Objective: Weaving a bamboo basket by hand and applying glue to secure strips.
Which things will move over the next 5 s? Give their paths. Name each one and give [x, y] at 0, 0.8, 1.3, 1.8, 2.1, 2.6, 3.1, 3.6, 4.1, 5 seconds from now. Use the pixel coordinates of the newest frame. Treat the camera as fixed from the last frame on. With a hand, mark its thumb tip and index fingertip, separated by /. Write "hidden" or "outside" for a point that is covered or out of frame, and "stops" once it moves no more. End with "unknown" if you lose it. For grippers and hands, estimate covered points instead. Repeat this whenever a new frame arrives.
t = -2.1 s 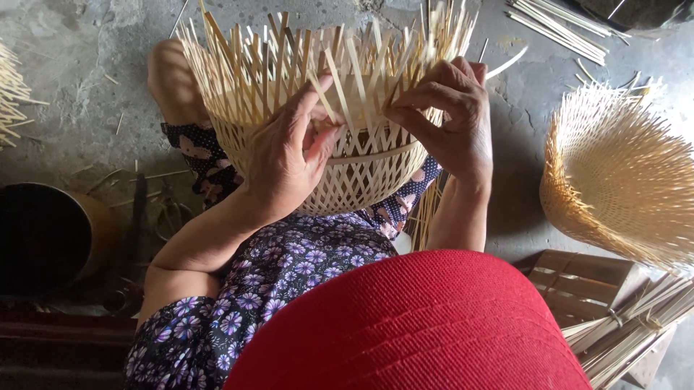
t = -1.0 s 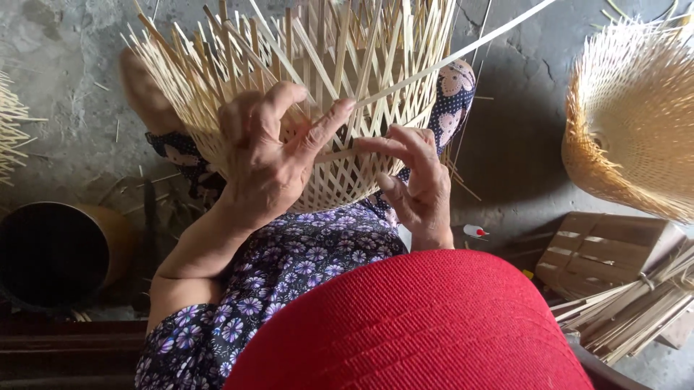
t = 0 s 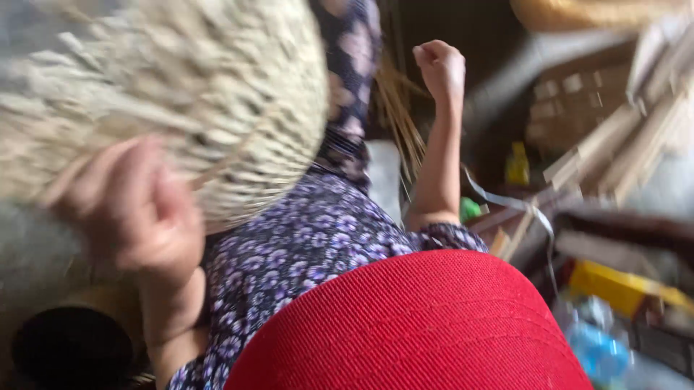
open-weave bamboo basket: [195, 108] [164, 72] [82, 109] [75, 136] [61, 136] [56, 132] [60, 129] [54, 135] [60, 138] [52, 135]
white glue bottle with red nozzle: [421, 150] [430, 127] [428, 149] [370, 56] [241, 129] [199, 118] [188, 124] [191, 121] [220, 129] [177, 127]
left hand: [146, 150]/[150, 142] [114, 151]/[114, 136] [126, 141]/[95, 135] [144, 143]/[96, 129] [134, 137]/[77, 130] [148, 138]/[82, 117] [148, 136]/[95, 113] [143, 142]/[87, 118] [141, 138]/[95, 121] [139, 138]/[87, 119]
right hand: [419, 48]/[422, 49] [410, 112]/[440, 112] [356, 80]/[377, 60] [345, 72]/[365, 14] [235, 149]/[210, 102] [211, 135]/[169, 110] [218, 126]/[148, 113] [228, 140]/[160, 115] [220, 126]/[187, 116] [215, 140]/[148, 118]

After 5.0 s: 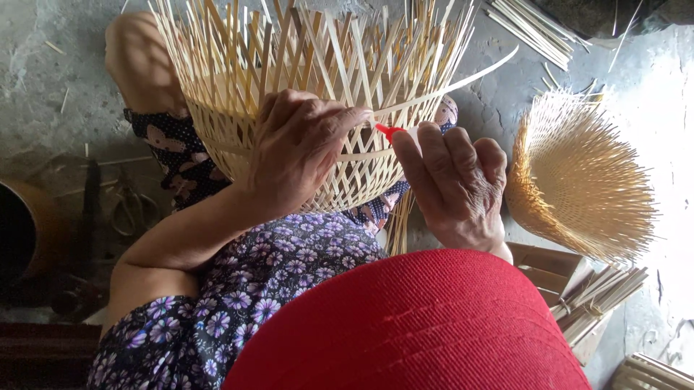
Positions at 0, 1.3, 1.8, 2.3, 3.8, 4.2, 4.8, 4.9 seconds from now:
open-weave bamboo basket: [317, 106] [321, 113] [320, 108] [319, 107] [341, 109] [329, 111] [319, 106] [321, 107]
white glue bottle with red nozzle: [415, 145] [451, 170] [421, 173] [415, 172] [446, 163] [456, 159] [411, 171] [414, 169]
left hand: [352, 135]/[357, 112] [352, 138]/[360, 120] [356, 143]/[360, 119] [352, 141]/[358, 117] [376, 145]/[374, 124] [358, 133]/[357, 118] [357, 135]/[359, 111] [358, 133]/[360, 111]
right hand: [410, 161]/[402, 132] [438, 174]/[471, 173] [406, 173]/[434, 176] [397, 168]/[421, 177] [449, 162]/[448, 152] [445, 172]/[464, 151] [396, 174]/[422, 179] [397, 169]/[424, 172]

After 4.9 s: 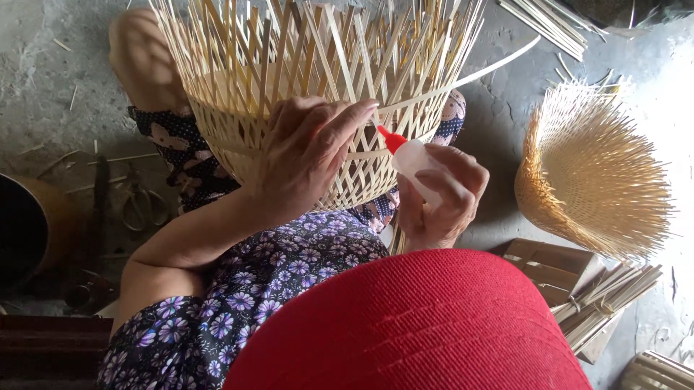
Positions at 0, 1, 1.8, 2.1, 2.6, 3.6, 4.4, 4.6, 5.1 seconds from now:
open-weave bamboo basket: [322, 103] [354, 107] [366, 86] [327, 101] [313, 115] [307, 116] stops
white glue bottle with red nozzle: [416, 167] [540, 163] [458, 228] [435, 239] stops
left hand: [360, 129]/[360, 107] [368, 124]/[378, 109] [355, 110]/[360, 90] [343, 123]/[345, 103] [304, 120]/[301, 105] [316, 78]/[305, 42] [319, 91]/[319, 111] [333, 101]/[326, 115] [341, 94]/[334, 107]
right hand: [399, 166]/[427, 170] [521, 178]/[523, 155] [472, 179]/[476, 177] [488, 185]/[490, 183] [409, 129]/[417, 123] [324, 115]/[331, 98] [345, 102]/[355, 81] [349, 98]/[364, 88] [357, 97]/[362, 76]

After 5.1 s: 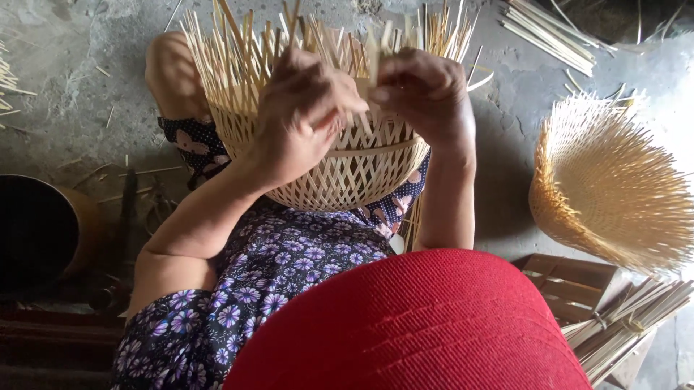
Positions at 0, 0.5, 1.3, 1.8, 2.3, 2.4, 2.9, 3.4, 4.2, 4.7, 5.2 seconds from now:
open-weave bamboo basket: [327, 117] [334, 117] [338, 111] [338, 109] [331, 118] [328, 123] [345, 105] [345, 123] [323, 121] [326, 120] [377, 131]
left hand: [360, 98]/[354, 109] [365, 101]/[360, 87] [360, 121]/[379, 109] [361, 121]/[373, 104] [213, 113]/[192, 76] [213, 111]/[207, 72] [215, 70]/[219, 59] [348, 132]/[352, 114] [343, 124]/[335, 123] [344, 123]/[332, 119] [340, 151]/[340, 145]
right hand: [375, 100]/[380, 78] [413, 104]/[421, 102] [398, 169]/[423, 125] [390, 171]/[407, 130] [460, 114]/[461, 90] [457, 121]/[452, 98] [464, 124]/[468, 98] [397, 124]/[402, 102] [377, 107]/[384, 103] [370, 112]/[378, 104] [379, 127]/[384, 111]

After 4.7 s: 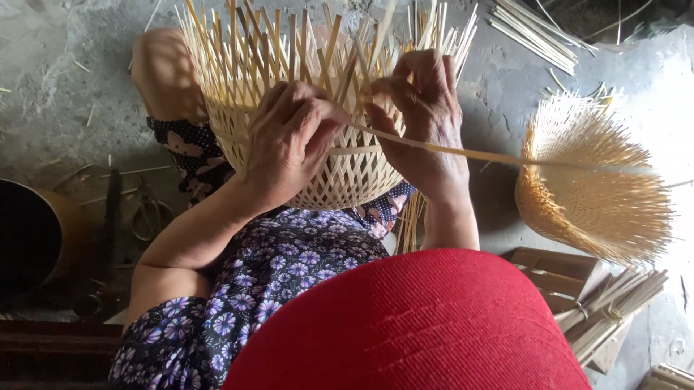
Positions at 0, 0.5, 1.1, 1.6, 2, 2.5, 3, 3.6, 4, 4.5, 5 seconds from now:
open-weave bamboo basket: [323, 114] [373, 126] [340, 127] [320, 116] [319, 114] [321, 118] [324, 117] [327, 117] [325, 118] [330, 121] [320, 116]
left hand: [341, 117]/[329, 113] [336, 146]/[336, 139] [346, 130]/[342, 124] [343, 130]/[331, 116] [339, 128]/[332, 111] [339, 133]/[330, 117] [352, 133]/[335, 119] [339, 126]/[330, 117] [341, 124]/[334, 118] [341, 130]/[332, 122] [337, 125]/[330, 119]
right hand: [367, 107]/[376, 98] [376, 122]/[381, 106] [370, 122]/[377, 111] [360, 114]/[371, 100] [359, 108]/[368, 90] [360, 106]/[371, 87] [354, 107]/[365, 91] [350, 104]/[366, 96] [340, 114]/[350, 91] [335, 110]/[346, 92] [352, 114]/[362, 122]

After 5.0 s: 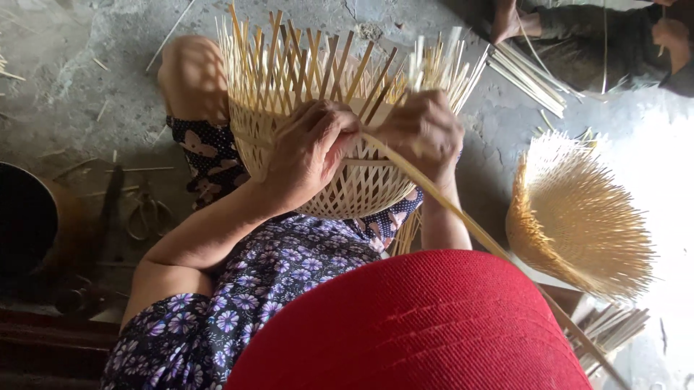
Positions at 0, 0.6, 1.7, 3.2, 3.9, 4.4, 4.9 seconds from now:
left hand: [356, 134]/[351, 128] [351, 137]/[363, 126] [356, 109]/[345, 108] [352, 140]/[362, 129] [342, 97]/[333, 95] [349, 109]/[344, 80] [357, 121]/[343, 125]
right hand: [371, 125]/[380, 132] [358, 154]/[361, 150] [399, 118]/[407, 116] [390, 130]/[407, 132] stops

